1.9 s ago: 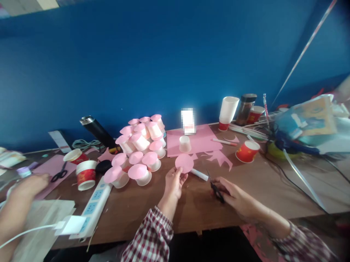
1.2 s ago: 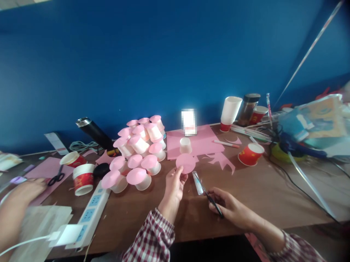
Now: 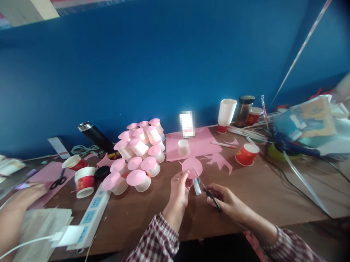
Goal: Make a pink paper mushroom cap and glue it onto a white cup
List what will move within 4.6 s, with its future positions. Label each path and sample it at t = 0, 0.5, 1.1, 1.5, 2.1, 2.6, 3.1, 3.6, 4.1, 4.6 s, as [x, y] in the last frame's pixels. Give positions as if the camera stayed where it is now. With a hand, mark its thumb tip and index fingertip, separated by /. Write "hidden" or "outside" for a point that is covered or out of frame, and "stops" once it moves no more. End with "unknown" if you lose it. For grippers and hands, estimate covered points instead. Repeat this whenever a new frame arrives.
pink paper circle: [192, 167] [193, 168] [193, 168] [193, 169] [184, 167] [180, 168] [179, 170] [181, 169] [185, 172] [193, 175]
black-handled scissors: [208, 192] [208, 191] [210, 194] [212, 196] [232, 174] [233, 174] [238, 176] stops
white and blue glue stick: [197, 187] [197, 187] [197, 187] [197, 187] [197, 187] [197, 187] [196, 183] [207, 169] [209, 167] [208, 165]
left hand: [190, 170]/[189, 173] [190, 170]/[189, 174] [190, 170]/[189, 173] [190, 169]/[190, 172] [182, 169]/[181, 172] [178, 169]/[177, 171] [177, 171]/[177, 172] [179, 172]/[179, 173] [183, 173]/[183, 174] [181, 173]/[187, 174]
right hand: [206, 199]/[203, 193] [206, 198]/[203, 193] [206, 197]/[203, 192] [207, 196]/[204, 193] [235, 181]/[239, 180] [238, 176]/[238, 177] [196, 188]/[194, 176] [210, 172]/[208, 166] [208, 172]/[207, 163] [198, 175]/[199, 179]

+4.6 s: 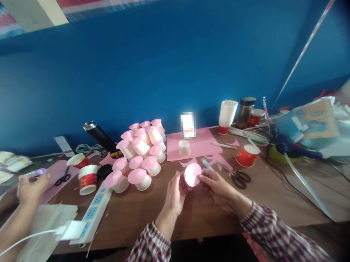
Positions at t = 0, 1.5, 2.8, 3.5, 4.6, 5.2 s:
pink paper circle: [192, 175] [198, 178] [198, 179] [198, 179] [204, 187] [199, 181]
left hand: [181, 172]/[187, 173] [193, 178]/[190, 178] [195, 178]/[194, 180] [196, 181]/[194, 177] [193, 188]/[197, 181] [190, 184]/[193, 181]
right hand: [198, 175]/[198, 179] [200, 176]/[203, 179] [199, 177]/[200, 180] [199, 181]/[200, 181] [203, 185]/[206, 181] [205, 180]/[201, 174]

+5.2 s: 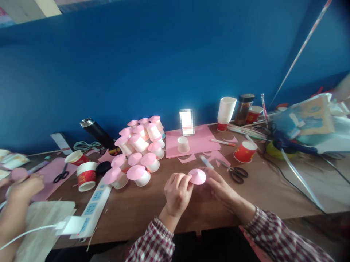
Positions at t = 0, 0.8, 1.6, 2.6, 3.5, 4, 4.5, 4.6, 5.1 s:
pink paper circle: [197, 176] [199, 178] [198, 179] [191, 168] [192, 167] [193, 174] [194, 182] [195, 185] [190, 175]
left hand: [188, 180]/[191, 176] [190, 182]/[195, 176] [195, 179]/[191, 173] [191, 174]/[190, 169] [189, 174]/[187, 171] [185, 177]/[186, 171] [183, 180]/[186, 172] [178, 174]/[179, 165] [183, 169]/[182, 169]
right hand: [203, 175]/[199, 169] [200, 172]/[198, 166] [198, 176]/[196, 165] [197, 174]/[196, 172] [199, 172]/[198, 172] [204, 176]/[200, 175] [206, 176]/[201, 176] [205, 175]/[201, 176] [203, 173]/[198, 167]

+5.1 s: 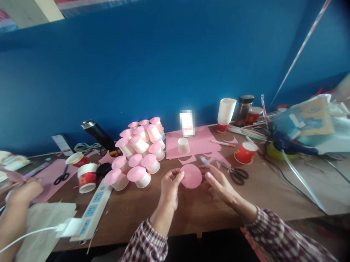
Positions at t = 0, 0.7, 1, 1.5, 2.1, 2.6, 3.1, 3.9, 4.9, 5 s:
left hand: [184, 170]/[182, 171] [194, 178]/[192, 176] [192, 177]/[190, 176] [193, 177]/[192, 178] [192, 176]/[191, 174] [198, 179]/[195, 173] [199, 178]/[193, 172] [196, 177]/[192, 171] [191, 180]/[187, 175] [190, 180]/[183, 174]
right hand: [204, 174]/[199, 168] [200, 175]/[201, 179] [201, 175]/[202, 178] [200, 176]/[201, 179] [199, 176]/[198, 179] [199, 174]/[200, 179] [199, 174]/[202, 180] [199, 175]/[203, 182] [202, 177]/[207, 184] [202, 177]/[206, 184]

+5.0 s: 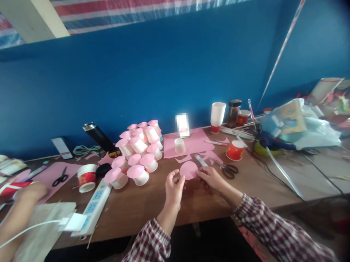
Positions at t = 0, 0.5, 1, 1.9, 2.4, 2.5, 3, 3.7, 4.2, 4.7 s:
white and blue glue stick: [201, 161] [201, 161] [200, 159] [201, 190] [223, 182] [216, 185] [227, 193] [208, 185] [206, 174] [203, 155]
clear glue stick cap: hidden hidden hidden hidden [169, 193] [185, 196] [179, 206] [184, 195] [188, 182] hidden
left hand: [185, 174]/[179, 170] [184, 182]/[186, 175] [184, 181]/[185, 174] [193, 189]/[191, 187] [170, 194]/[175, 189] [186, 199]/[186, 188] [176, 202]/[179, 203] [181, 194]/[183, 191] [190, 180]/[191, 177] [186, 192]/[189, 186]
right hand: [196, 171]/[200, 178] [195, 176]/[199, 184] [204, 164]/[202, 160] [198, 197]/[197, 190] [217, 187]/[218, 186] [209, 190]/[212, 188] [219, 195]/[216, 191] [199, 189]/[196, 187] [199, 175]/[197, 173] [202, 156]/[202, 155]

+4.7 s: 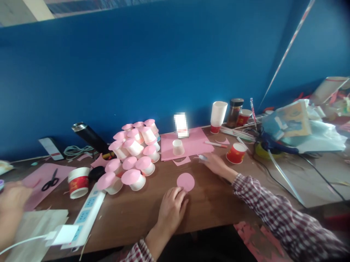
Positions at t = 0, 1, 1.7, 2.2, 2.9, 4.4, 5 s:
pink paper circle: [185, 182] [183, 180] [182, 173] stops
white and blue glue stick: [203, 158] [192, 174] [188, 169] [187, 169] [185, 172] [185, 173] [188, 169]
left hand: [185, 200]/[187, 193] [183, 195]/[185, 187] [182, 186]/[182, 178] stops
right hand: [201, 160]/[201, 158] [191, 172]/[191, 175] [188, 170]/[189, 171] [186, 170]/[187, 169] [183, 175]/[183, 173] [182, 175]/[183, 173] [186, 171]/[186, 172]

